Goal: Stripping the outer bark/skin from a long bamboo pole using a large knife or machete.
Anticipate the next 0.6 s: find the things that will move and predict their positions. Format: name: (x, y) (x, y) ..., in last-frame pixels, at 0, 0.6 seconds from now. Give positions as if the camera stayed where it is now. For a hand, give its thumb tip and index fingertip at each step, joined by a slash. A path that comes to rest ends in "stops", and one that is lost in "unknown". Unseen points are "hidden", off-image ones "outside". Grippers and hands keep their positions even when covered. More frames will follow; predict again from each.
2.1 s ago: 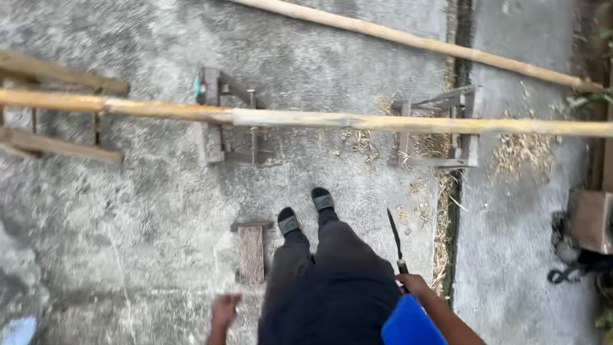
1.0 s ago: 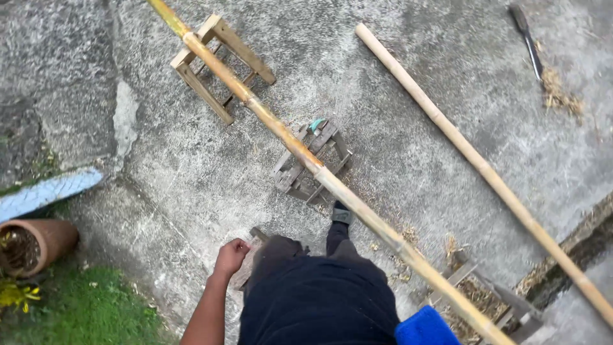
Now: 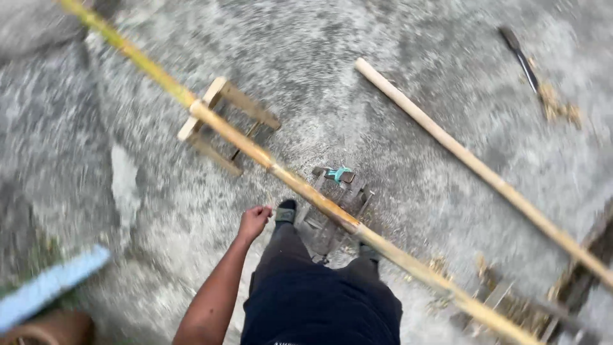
left hand: (272, 204)/(271, 214) (258, 196)/(256, 204)
right hand: (493, 338)/(475, 328) (433, 278)/(419, 264)

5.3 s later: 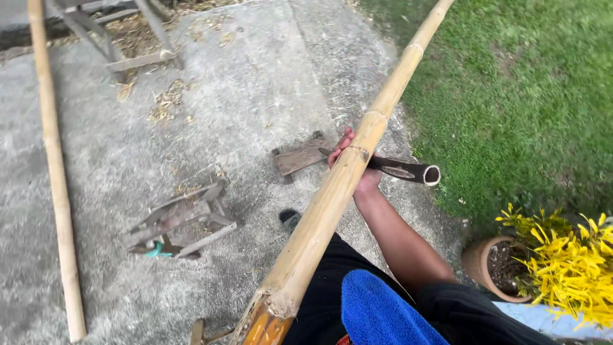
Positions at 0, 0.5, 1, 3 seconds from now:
long partly stripped yellow bamboo pole: (330, 201) (331, 197) (274, 175) (125, 180)
machete with long black handle: (385, 166) (399, 171) (367, 176) (264, 208)
right hand: (377, 150)/(351, 131) (397, 149)/(379, 136) (382, 160)/(363, 140) (267, 200)/(265, 175)

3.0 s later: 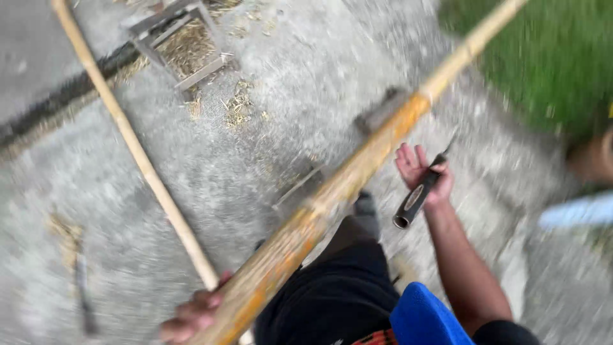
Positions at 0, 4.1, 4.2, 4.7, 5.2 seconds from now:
long partly stripped yellow bamboo pole: (350, 177) hidden outside (337, 11) outside
machete with long black handle: (433, 173) (266, 255) (265, 259) (337, 205) (352, 185)
right hand: (439, 164)/(417, 143) (247, 246)/(240, 256) (250, 246)/(240, 256) (311, 192)/(312, 202) (328, 174)/(333, 180)

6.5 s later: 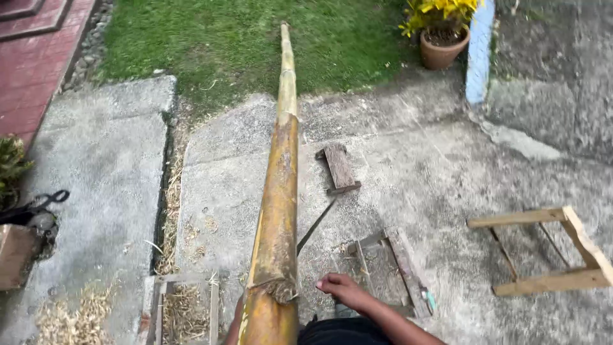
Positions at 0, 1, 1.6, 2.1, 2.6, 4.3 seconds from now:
long partly stripped yellow bamboo pole: (281, 182) hidden hidden (278, 192) (298, 183) (286, 181)
machete with long black handle: (312, 230) (425, 215) (418, 232) (326, 241) (307, 268) (323, 159)
right hand: (317, 281)/(316, 284) (423, 225)/(411, 230) (414, 249)/(411, 245) (345, 259)/(350, 271) (339, 283)/(342, 271) (331, 180)/(340, 199)

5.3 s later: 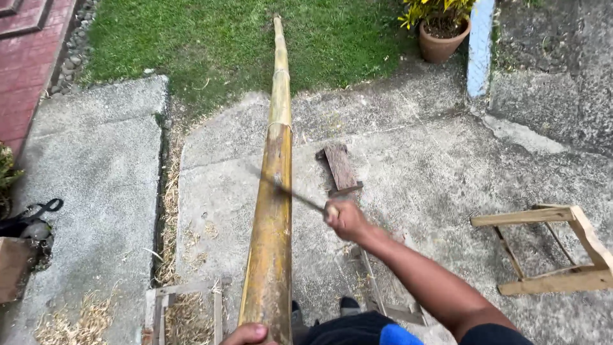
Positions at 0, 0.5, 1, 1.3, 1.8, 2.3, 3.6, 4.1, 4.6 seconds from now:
long partly stripped yellow bamboo pole: (276, 182) (276, 182) (276, 181) (263, 181) (276, 188) (278, 186) hidden hidden hidden
machete with long black handle: (311, 205) (315, 165) (297, 234) (300, 220) (306, 213) (311, 188) (310, 157) (314, 153) (288, 261)
right hand: (327, 203)/(332, 216) (322, 183)/(328, 200) (321, 245)/(321, 249) (320, 234)/(324, 240) (325, 232)/(326, 236) (323, 191)/(329, 210) (317, 172)/(326, 192) (319, 171)/(328, 194) (313, 258)/(315, 261)

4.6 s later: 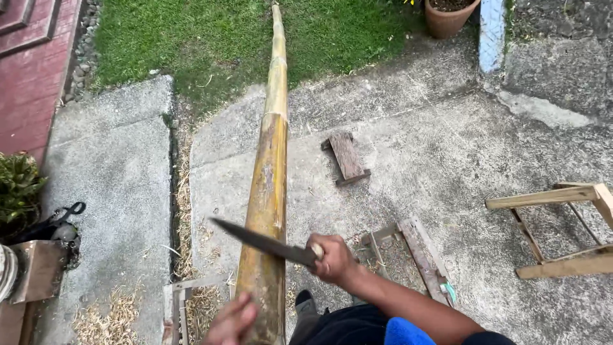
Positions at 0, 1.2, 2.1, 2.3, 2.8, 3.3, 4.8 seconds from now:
long partly stripped yellow bamboo pole: hidden (269, 181) (236, 189) (223, 195) (200, 191) (200, 193) (212, 186)
machete with long black handle: (287, 252) (334, 221) (306, 243) (321, 190) (327, 195) (319, 209) (323, 163)
right hand: (312, 248)/(316, 249) (322, 248)/(332, 253) (324, 245)/(329, 248) (329, 219)/(325, 213) (326, 222)/(332, 224) (319, 221)/(326, 223) (326, 183)/(331, 187)

